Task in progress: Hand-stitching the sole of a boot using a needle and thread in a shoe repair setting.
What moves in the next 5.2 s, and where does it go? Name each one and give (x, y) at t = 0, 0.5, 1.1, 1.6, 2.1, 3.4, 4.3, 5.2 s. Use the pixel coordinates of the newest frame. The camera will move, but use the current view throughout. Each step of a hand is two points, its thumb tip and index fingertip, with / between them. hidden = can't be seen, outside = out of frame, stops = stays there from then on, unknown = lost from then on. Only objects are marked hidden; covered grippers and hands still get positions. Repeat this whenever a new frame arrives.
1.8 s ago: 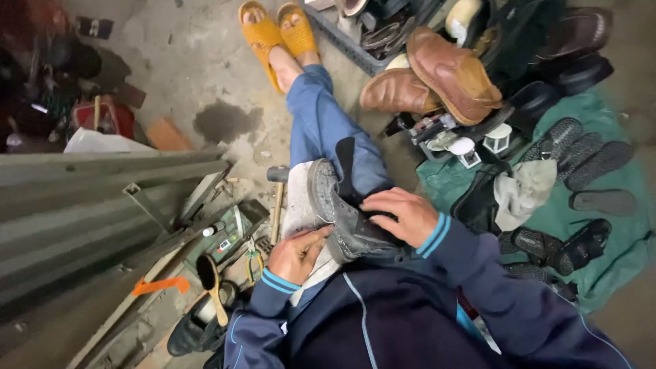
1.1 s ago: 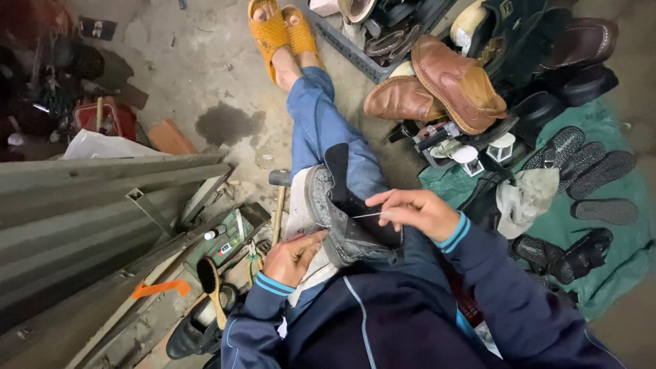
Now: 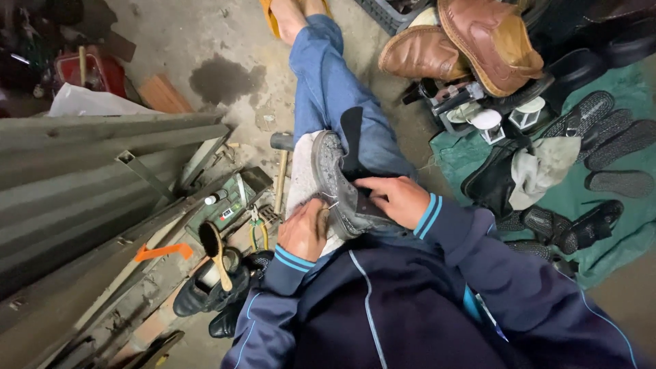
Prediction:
dark gray leather boot: (345, 195) (352, 199) (360, 212) (367, 200) (369, 195) (366, 199) (368, 200) (368, 204)
stitching awl needle: (326, 209) (277, 252) (332, 242) (334, 246) (315, 243) (227, 286) (357, 248) (352, 238)
white thread: (330, 200) (315, 225) (343, 224) (347, 228) (340, 218) (299, 240) (420, 205) (346, 226)
left hand: (327, 208)/(324, 211) (311, 237)/(298, 247) (342, 237)/(340, 232) (335, 247)/(329, 267) (320, 241)/(308, 255) (240, 288)/(243, 294) (345, 246)/(350, 223) (344, 257)/(351, 239)
right hand: (378, 198)/(358, 183) (383, 191)/(372, 182) (371, 226)/(369, 206) (376, 204)/(378, 209) (380, 188)/(373, 190) (409, 215)/(406, 211) (455, 160)/(455, 174) (381, 226)/(383, 208)

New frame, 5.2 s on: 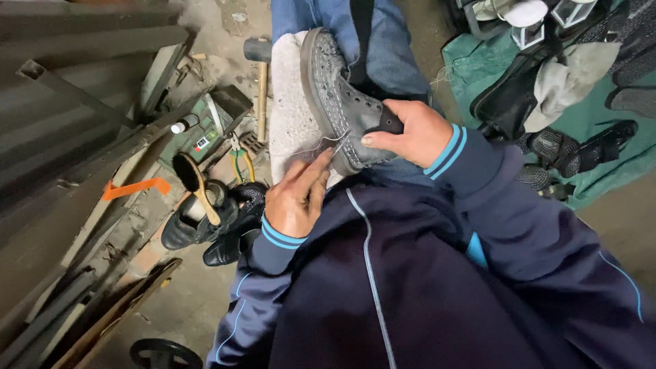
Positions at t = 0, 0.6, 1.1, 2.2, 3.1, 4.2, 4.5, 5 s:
stitching awl needle: (334, 151) (334, 150) (337, 146) (331, 149) (328, 148) (322, 158) (335, 149) (321, 155)
white thread: (326, 140) (326, 140) (326, 140) (326, 140) (331, 139) (334, 146) (345, 140) (337, 140)
left hand: (325, 173)/(333, 152) (322, 173)/(338, 152) (327, 169)/(342, 140) (326, 160)/(334, 147) (327, 158)/(342, 145) (315, 166)/(313, 167) (330, 157)/(335, 146) (350, 154)/(310, 161)
right hand: (369, 139)/(372, 119) (370, 140)/(368, 112) (361, 140)/(356, 119) (397, 134)/(390, 130) (379, 131)/(356, 113) (385, 129)/(365, 124) (389, 122)/(378, 109) (369, 124)/(378, 107)

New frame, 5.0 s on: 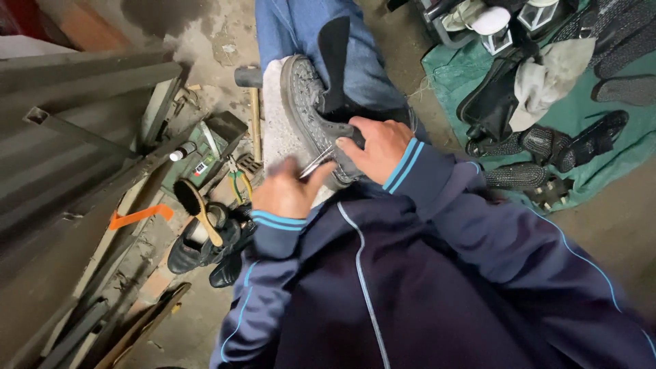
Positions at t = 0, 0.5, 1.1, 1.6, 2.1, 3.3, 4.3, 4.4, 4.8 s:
stitching awl needle: (308, 170) (291, 184) (319, 161) (331, 199) (296, 179) (258, 190) (327, 184) (326, 185) (273, 186)
white thread: (321, 156) (309, 158) (321, 149) (331, 159) (311, 157) (295, 162) (405, 131) (408, 133) (305, 150)
left hand: (334, 167)/(298, 177) (309, 179)/(281, 166) (332, 161)/(323, 153) (335, 177)/(330, 197) (302, 168)/(291, 173) (268, 178)/(257, 163) (313, 174)/(324, 151) (311, 174)/(323, 153) (280, 181)/(285, 165)
right hand: (349, 138)/(358, 121) (399, 130)/(407, 131) (332, 137)/(341, 115) (331, 130)/(353, 135) (380, 118)/(387, 131) (402, 127)/(407, 125) (442, 76)/(450, 94) (439, 79)/(447, 96) (352, 153)/(352, 110)

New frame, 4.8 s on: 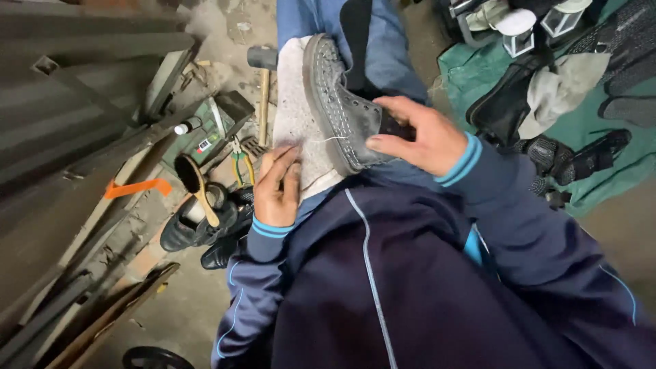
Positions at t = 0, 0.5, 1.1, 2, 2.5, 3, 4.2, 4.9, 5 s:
stitching awl needle: (287, 169) (337, 147) (340, 153) (351, 142) (354, 140) (332, 148) stops
white thread: (330, 139) (330, 139) (330, 139) (330, 139) (330, 139) (420, 112) (339, 136) stops
left hand: (295, 165)/(302, 149) (331, 169)/(342, 148) (329, 174)/(343, 153) (336, 163)/(356, 138) (344, 161)/(363, 136) (328, 154)/(326, 146) (331, 151)/(331, 150) (332, 154)/(325, 155) (334, 153)/(323, 156)
right hand: (374, 145)/(378, 101) (368, 140)/(370, 120) (371, 139)/(370, 122) (372, 137)/(372, 124) (375, 136)/(374, 123) (449, 79)/(460, 78) (377, 128)/(359, 117) (380, 141)/(365, 124) (379, 140)/(366, 132)

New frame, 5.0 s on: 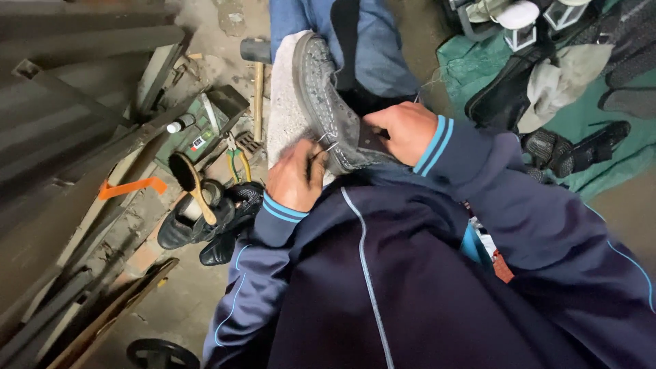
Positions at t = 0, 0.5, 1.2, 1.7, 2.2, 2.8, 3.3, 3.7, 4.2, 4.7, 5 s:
stitching awl needle: (324, 151) (305, 167) (285, 166) (341, 184) (312, 176) (313, 156) (187, 218) (246, 173) (339, 176) (308, 159) (310, 142)
white thread: (328, 139) (328, 149) (319, 144) (334, 149) (327, 146) (322, 143) (287, 162) (411, 104) (413, 117) (413, 115) (324, 141)
left hand: (327, 154)/(317, 157) (325, 163)/(293, 180) (298, 162)/(289, 176) (341, 182)/(333, 183) (324, 169)/(310, 188) (312, 167)/(309, 156) (194, 223)/(185, 226) (257, 171)/(249, 155) (324, 175)/(335, 147) (317, 166)/(313, 140) (302, 169)/(306, 144)
right hand: (373, 138)/(361, 130) (363, 133)/(352, 123) (407, 91)/(397, 85) (349, 125)/(365, 107) (358, 117)/(374, 104) (426, 99)/(426, 79) (400, 131)/(397, 126) (448, 86)/(454, 94) (452, 58)/(451, 69) (444, 71)/(430, 72) (356, 147)/(366, 110)

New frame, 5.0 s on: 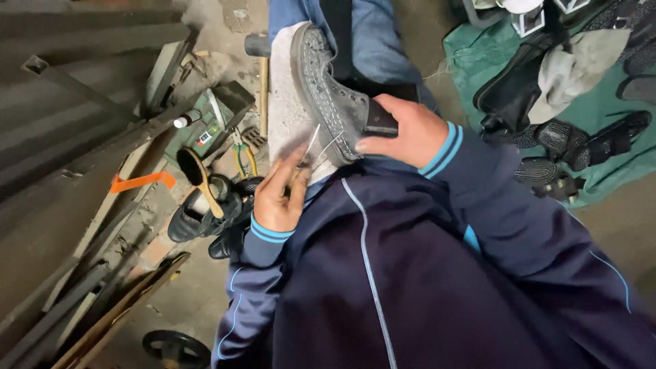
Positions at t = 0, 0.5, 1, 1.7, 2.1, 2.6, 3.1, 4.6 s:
dark gray leather boot: (343, 103) (342, 105) (340, 104) (340, 100) (340, 96) (341, 114) (333, 120) (337, 116)
stitching awl needle: (311, 142) (329, 148) (331, 147) (345, 139) (349, 132) (315, 150) (310, 155) (318, 146)
left hand: (304, 170)/(307, 145) (317, 175)/(328, 157) (317, 178)/(328, 158) (335, 162)/(349, 136) (342, 153)/(353, 127) (309, 157)/(311, 153) (307, 160)/(305, 156) (316, 149)/(311, 152)
right hand: (358, 146)/(368, 108) (360, 135)/(375, 94) (361, 133)/(376, 94) (365, 138)/(360, 114) (370, 135)/(364, 116) (362, 139)/(360, 121) (365, 119)/(359, 112) (352, 133)/(340, 115)

